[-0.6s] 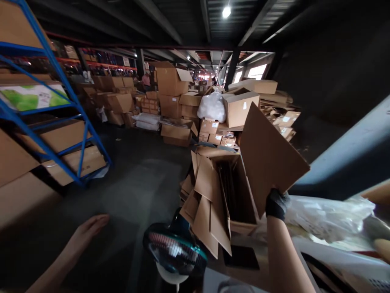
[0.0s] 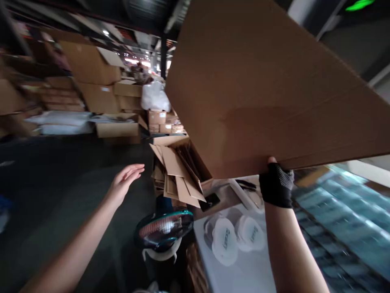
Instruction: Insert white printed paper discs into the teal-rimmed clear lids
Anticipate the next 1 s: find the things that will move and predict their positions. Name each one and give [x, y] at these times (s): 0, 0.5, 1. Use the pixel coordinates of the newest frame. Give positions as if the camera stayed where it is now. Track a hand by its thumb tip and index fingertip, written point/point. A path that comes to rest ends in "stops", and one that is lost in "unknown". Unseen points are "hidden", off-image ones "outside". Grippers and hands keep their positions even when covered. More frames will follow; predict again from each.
flat brown cardboard sheet: [259, 98] [296, 160] outside
left hand: [139, 170]/[141, 166] [230, 180]/[227, 164] outside
right hand: [268, 157]/[269, 156] outside unknown

